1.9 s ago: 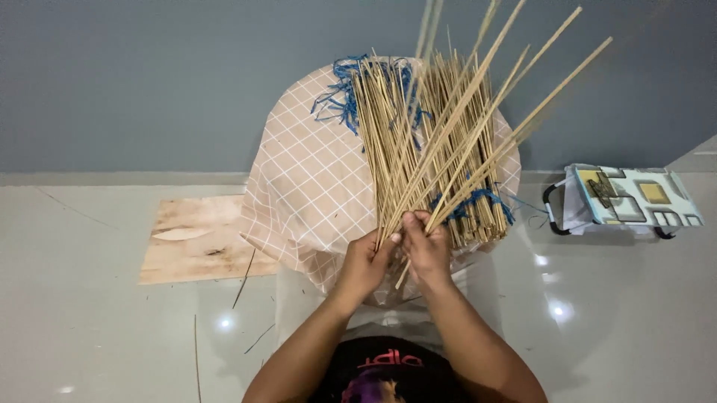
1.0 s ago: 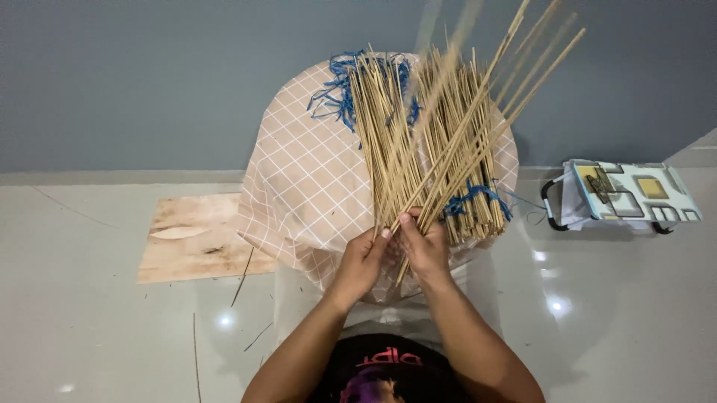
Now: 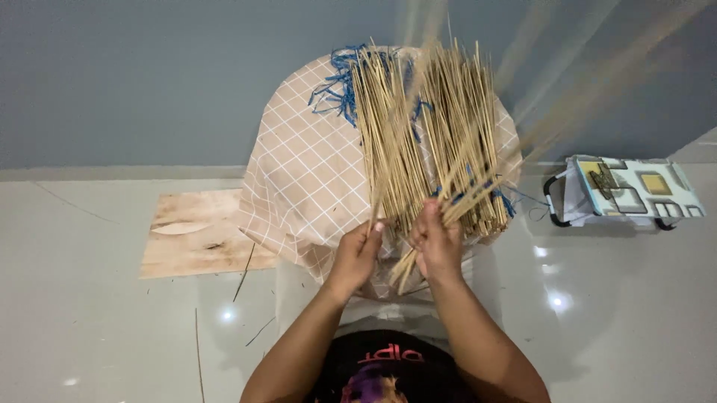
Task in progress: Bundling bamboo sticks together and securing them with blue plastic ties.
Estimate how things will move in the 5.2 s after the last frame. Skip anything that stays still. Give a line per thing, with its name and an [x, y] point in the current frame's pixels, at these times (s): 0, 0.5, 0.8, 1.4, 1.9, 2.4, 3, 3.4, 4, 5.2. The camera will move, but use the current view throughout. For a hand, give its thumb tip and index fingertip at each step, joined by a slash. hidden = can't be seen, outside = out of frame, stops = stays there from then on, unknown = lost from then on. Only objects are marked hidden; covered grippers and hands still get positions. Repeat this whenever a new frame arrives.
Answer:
bundle of bamboo sticks: [482, 168] [492, 165] [506, 153] [540, 151] [519, 165] [223, 154] [271, 127] [231, 113] [267, 116] [445, 133]
left hand: [382, 228]/[389, 247] [378, 225]/[393, 230] [396, 239]/[397, 257] [408, 255]/[383, 202] [372, 230]/[378, 222] [306, 209]/[326, 235] [325, 174]/[323, 200] [314, 174]/[317, 199] [347, 195]/[353, 215] [372, 236]/[352, 197]
right hand: [437, 202]/[424, 205] [436, 204]/[422, 211] [414, 217]/[415, 220] [453, 198]/[433, 201] [452, 199]/[428, 216] [337, 270]/[338, 234] [369, 241]/[368, 234] [379, 252]/[370, 245] [359, 247]/[358, 236] [377, 157]/[384, 197]

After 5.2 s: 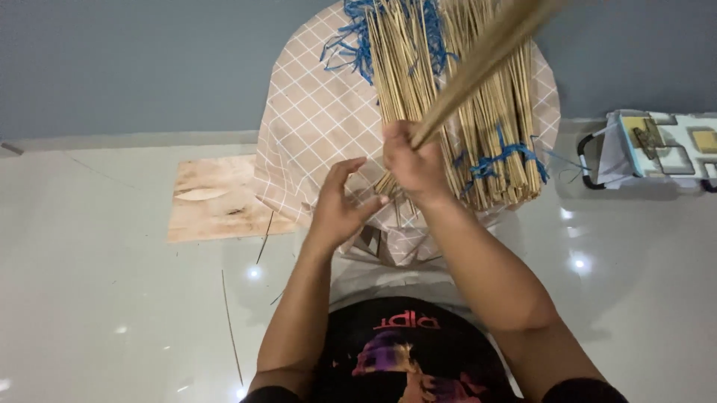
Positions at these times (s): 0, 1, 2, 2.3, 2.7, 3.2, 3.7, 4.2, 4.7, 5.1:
bundle of bamboo sticks: [465, 84] [418, 100] [197, 196] [190, 170] [224, 124] [247, 274] [270, 269] [262, 261] stops
left hand: [384, 202]/[363, 162] [401, 231]/[385, 184] [297, 182]/[315, 215] [301, 192]/[310, 229] [281, 227]/[231, 210] [344, 237]/[336, 237] [313, 230]/[311, 244] [311, 223]/[310, 233] stops
right hand: [388, 116]/[396, 160] [408, 166]/[395, 171] [399, 194]/[380, 193] [365, 248]/[372, 250] [371, 226]/[382, 237] [362, 225]/[377, 219] [365, 74]/[363, 74] outside [365, 54]/[362, 48] outside

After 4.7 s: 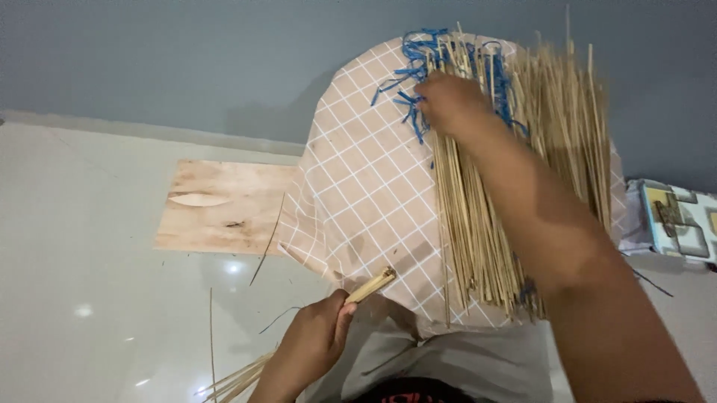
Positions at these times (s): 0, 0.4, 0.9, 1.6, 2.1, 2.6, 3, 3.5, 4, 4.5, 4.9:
bundle of bamboo sticks: [286, 347] [285, 348] [291, 359] [396, 388] [383, 397] [372, 379] [358, 402] [334, 372] [329, 384] [362, 359] [417, 220]
blue plastic tie: hidden [444, 42] [469, 121] [521, 288] [465, 350] [471, 338] [517, 397] [454, 328] [446, 327] [488, 387] [513, 371]
left hand: [354, 309]/[346, 317] [350, 307]/[343, 317] [366, 318]/[358, 326] [502, 382]/[479, 374] [500, 388]/[484, 357] [472, 354]/[492, 315] [501, 402]/[502, 377] [448, 343]/[441, 321] [445, 353]/[439, 332] [496, 383]/[499, 375] [529, 384]/[541, 367]
right hand: [425, 103]/[421, 94] [453, 26]/[451, 29] unknown

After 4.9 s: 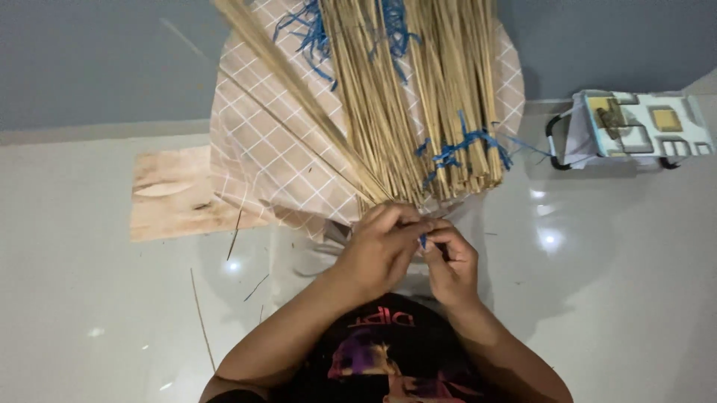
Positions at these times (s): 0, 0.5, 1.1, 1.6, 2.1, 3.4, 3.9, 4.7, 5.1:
bundle of bamboo sticks: [319, 123] [351, 123] [331, 152] [331, 164] [326, 171] [350, 172] [350, 158] [239, 67] [252, 81]
blue plastic tie: [422, 240] [413, 209] [380, 215] [388, 215] [374, 242] [368, 229] [375, 235] [314, 127] [398, 134]
left hand: [423, 237]/[435, 224] [401, 221]/[408, 212] [373, 215]/[373, 203] [375, 218]/[381, 214] [366, 240]/[351, 222] [349, 230]/[350, 232] [353, 212]/[363, 225] [311, 120]/[292, 120] [345, 158]/[332, 154]
right hand: [424, 239]/[422, 248] [430, 218]/[406, 213] [391, 217]/[395, 207] [390, 227]/[388, 213] [377, 244]/[377, 241] [408, 221]/[403, 226] [406, 223]/[401, 227] [420, 242]/[407, 250] [420, 238]/[414, 216]

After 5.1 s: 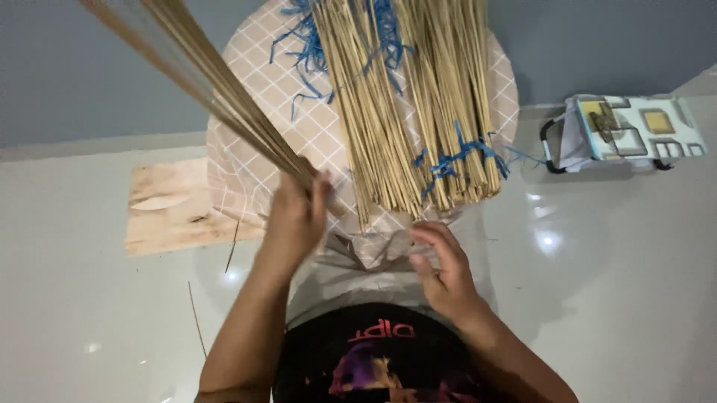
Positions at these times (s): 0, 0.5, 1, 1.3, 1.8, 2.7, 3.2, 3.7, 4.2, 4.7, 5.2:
bundle of bamboo sticks: [235, 106] [470, 68] [466, 91] [466, 87] [466, 87] hidden hidden hidden hidden hidden hidden
blue plastic tie: [381, 152] [489, 158] [485, 153] [488, 151] [488, 151] hidden hidden hidden hidden hidden hidden
small bunch of bamboo sticks: hidden hidden hidden [341, 106] [327, 102] [363, 68] [295, 108] [298, 122] [296, 122] [291, 95] [295, 94]
blue plastic tie: [314, 96] [314, 96] [314, 96] [314, 96] [314, 96] [314, 96] [314, 96] [314, 96] [362, 302] [412, 53] hidden
left hand: [331, 176]/[319, 173] [385, 180]/[369, 151] [383, 150]/[348, 155] [373, 158]/[356, 156] [338, 131]/[347, 139] [346, 162]/[346, 161] [308, 157]/[324, 166] [305, 155]/[320, 163] stops
right hand: [409, 252]/[403, 230] [488, 185]/[487, 161] [476, 165]/[496, 162] [512, 159]/[513, 165] [451, 200]/[450, 196] [364, 117]/[365, 81] [355, 212]/[337, 193] [369, 234]/[365, 230] [361, 284]/[367, 285] [418, 54]/[422, 15] [368, 198]/[386, 192]

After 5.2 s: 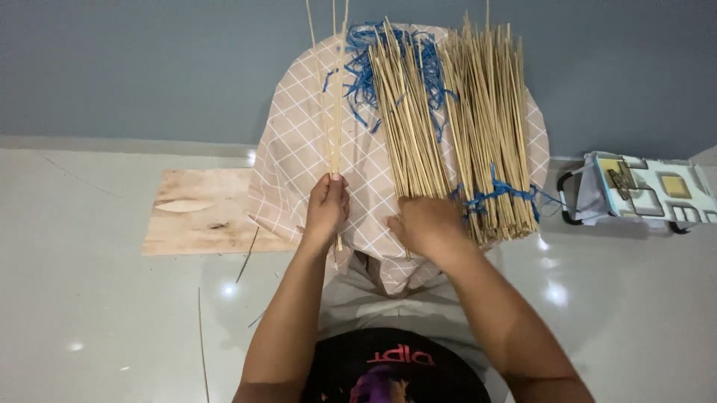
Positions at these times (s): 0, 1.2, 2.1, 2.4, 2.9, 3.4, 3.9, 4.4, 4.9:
small bunch of bamboo sticks: [335, 118] [334, 119] [346, 125] [315, 128] [327, 104] [341, 102] [344, 111] [295, 98] [325, 106]
left hand: [334, 176]/[346, 187] [334, 176]/[345, 186] [367, 196]/[378, 208] [368, 197]/[368, 201] [360, 153]/[361, 173] [364, 158]/[364, 183] [393, 187]/[384, 190] [340, 162]/[348, 173] [357, 168]/[354, 193]
right hand: [393, 224]/[410, 220] [419, 213]/[414, 223] [395, 224]/[383, 227] [392, 224]/[382, 224] [433, 190]/[440, 192] [445, 178]/[446, 176] [408, 201]/[405, 198] [416, 206]/[427, 213] [434, 195]/[435, 196]

